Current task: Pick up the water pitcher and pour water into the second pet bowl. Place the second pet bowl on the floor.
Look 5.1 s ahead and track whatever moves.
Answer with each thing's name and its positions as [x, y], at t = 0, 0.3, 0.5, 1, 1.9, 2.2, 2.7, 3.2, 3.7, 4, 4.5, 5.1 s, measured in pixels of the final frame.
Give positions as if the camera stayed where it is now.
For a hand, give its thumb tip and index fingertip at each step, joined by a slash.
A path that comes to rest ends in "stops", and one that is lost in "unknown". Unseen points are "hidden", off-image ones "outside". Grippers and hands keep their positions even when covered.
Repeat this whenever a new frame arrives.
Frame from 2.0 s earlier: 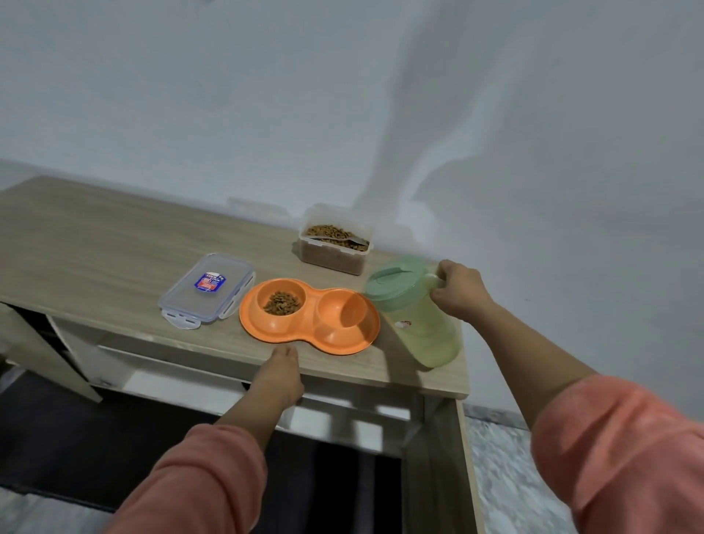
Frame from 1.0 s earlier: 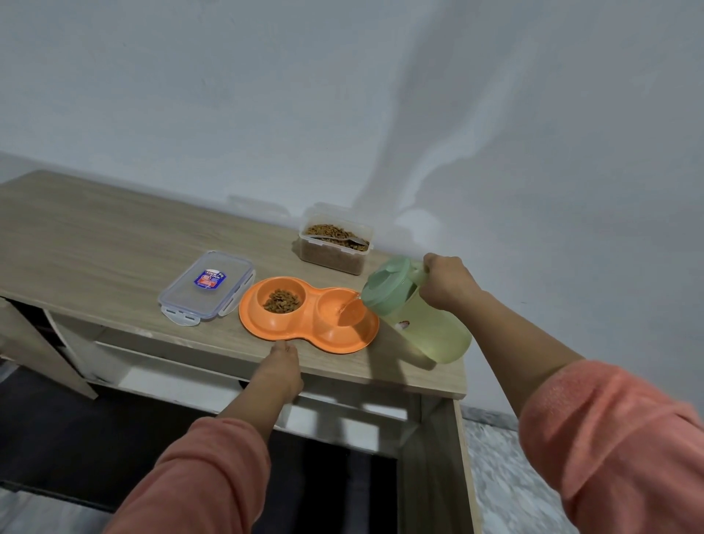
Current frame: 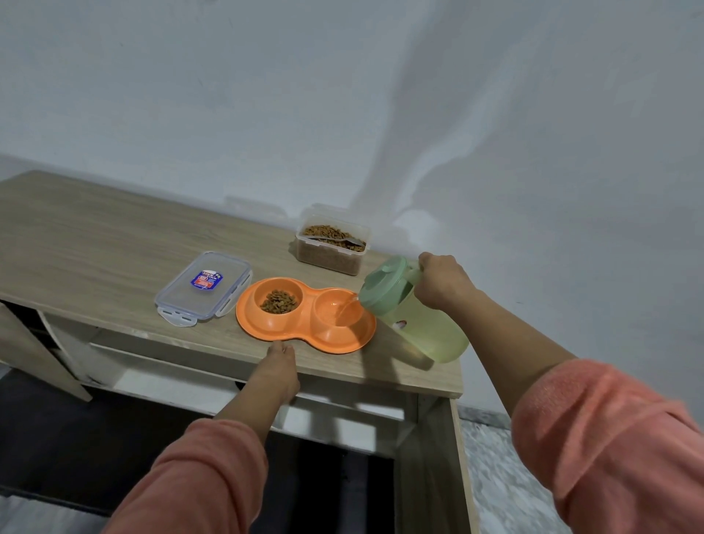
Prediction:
orange double pet bowl: [306, 315] [306, 315] [306, 315] [306, 315] [306, 315] [305, 312] [304, 317] [310, 349] [407, 447] outside outside outside
left hand: [288, 372]/[287, 343] [289, 372]/[283, 340] [287, 375]/[284, 340] [286, 379]/[286, 342] [268, 336]/[247, 330] [267, 301]/[252, 336] [272, 309]/[248, 318] [276, 328]/[247, 330] [367, 405]/[336, 397] [481, 514]/[423, 480] outside/[528, 513] [643, 478]/[579, 465]
right hand: [430, 279]/[424, 274] [428, 279]/[423, 274] [430, 279]/[426, 275] [459, 303]/[460, 300] [437, 367]/[439, 386] [360, 328]/[374, 354] [345, 326]/[363, 358] [343, 371]/[356, 408] [462, 513]/outside outside outside outside

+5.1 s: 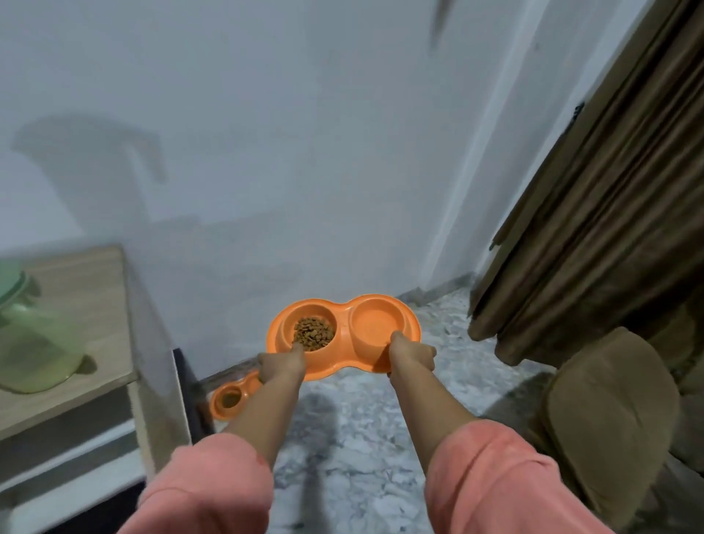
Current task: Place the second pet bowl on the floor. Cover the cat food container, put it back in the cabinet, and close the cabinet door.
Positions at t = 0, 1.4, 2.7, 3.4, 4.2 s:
orange double pet bowl: [343, 336] [321, 346] [305, 364] [310, 355] [310, 355]
left hand: [296, 340]/[265, 360] [308, 354]/[296, 368] [291, 374]/[288, 383] [291, 336]/[283, 345] [257, 223]/[236, 233]
right hand: [392, 337]/[414, 352] [339, 341]/[347, 346] [323, 358]/[328, 364] [327, 323]/[335, 326] [339, 211]/[340, 216]

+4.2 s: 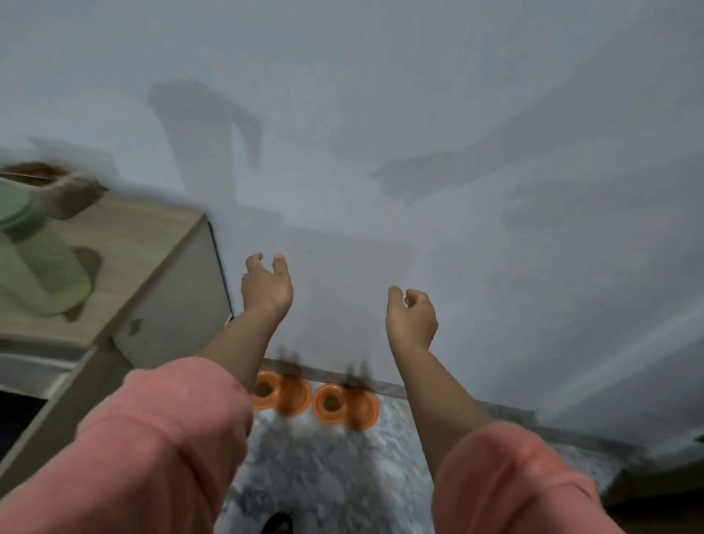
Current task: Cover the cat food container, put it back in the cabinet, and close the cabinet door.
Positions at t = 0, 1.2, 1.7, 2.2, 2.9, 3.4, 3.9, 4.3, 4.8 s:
clear lid with blue label: hidden outside outside outside outside outside [6, 161] [20, 167] [29, 171]
left hand: [274, 254]/[256, 254] outside outside outside outside outside outside outside outside
right hand: [397, 288]/[405, 291] outside outside outside outside outside [35, 182]/[24, 183] [42, 179]/[73, 183] [56, 181]/[72, 191]

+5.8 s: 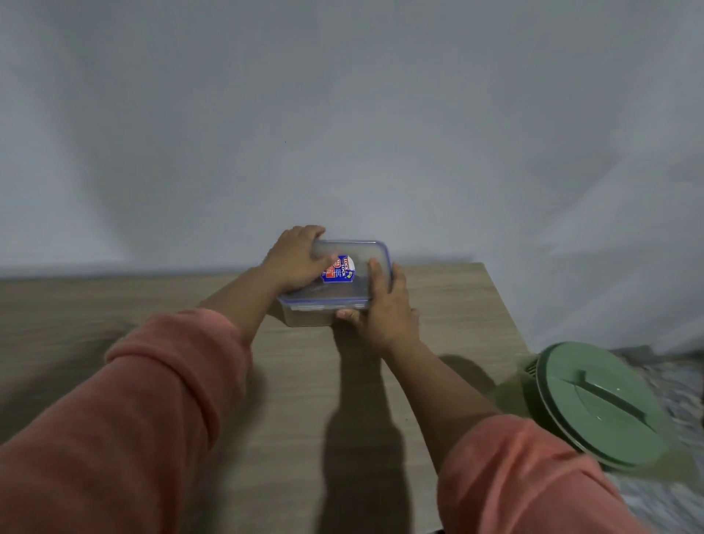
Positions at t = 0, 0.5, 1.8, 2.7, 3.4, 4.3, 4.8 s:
clear lid with blue label: [337, 272] [320, 304] outside outside outside [412, 477] [410, 470]
clear cat food container: [334, 295] [323, 322] outside outside outside [406, 484] [405, 477]
left hand: [335, 253]/[320, 227] [258, 297]/[271, 300] outside outside outside/[364, 510] [372, 500]/[360, 477] [368, 494]/[357, 477]
right hand: [339, 307]/[374, 256] [349, 311]/[364, 305] outside outside outside/[457, 523] [430, 491]/[438, 465] [425, 479]/[433, 462]

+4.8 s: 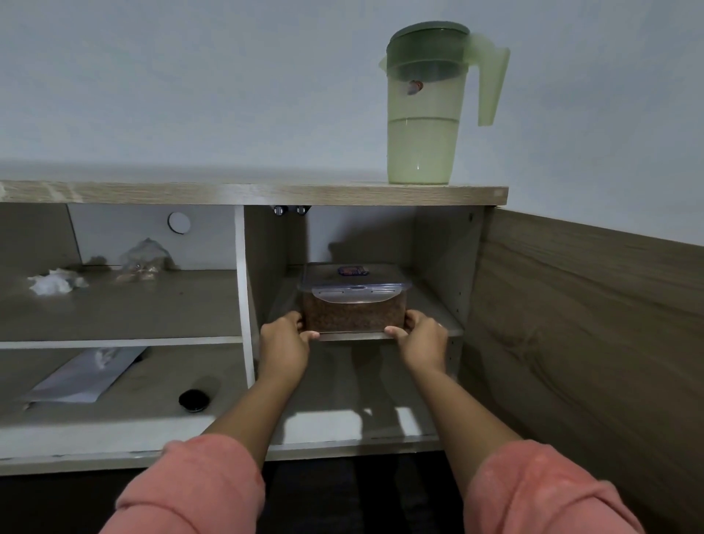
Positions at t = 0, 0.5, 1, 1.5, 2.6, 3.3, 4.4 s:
wooden cabinet door: [594, 358] [594, 358] [594, 358] [571, 359] [443, 382] [384, 319] [375, 317]
left hand: [313, 330]/[304, 320] [315, 350]/[291, 313] [297, 253]/[278, 224] [259, 158]/[253, 140] [219, 166]/[251, 183] [216, 158]/[266, 167] [215, 183]/[268, 184]
right hand: [383, 328]/[395, 320] [397, 337]/[423, 317] [441, 246]/[475, 233] [629, 139]/[614, 150] [419, 192]/[432, 218] [315, 181]/[287, 231] [316, 171]/[294, 230]

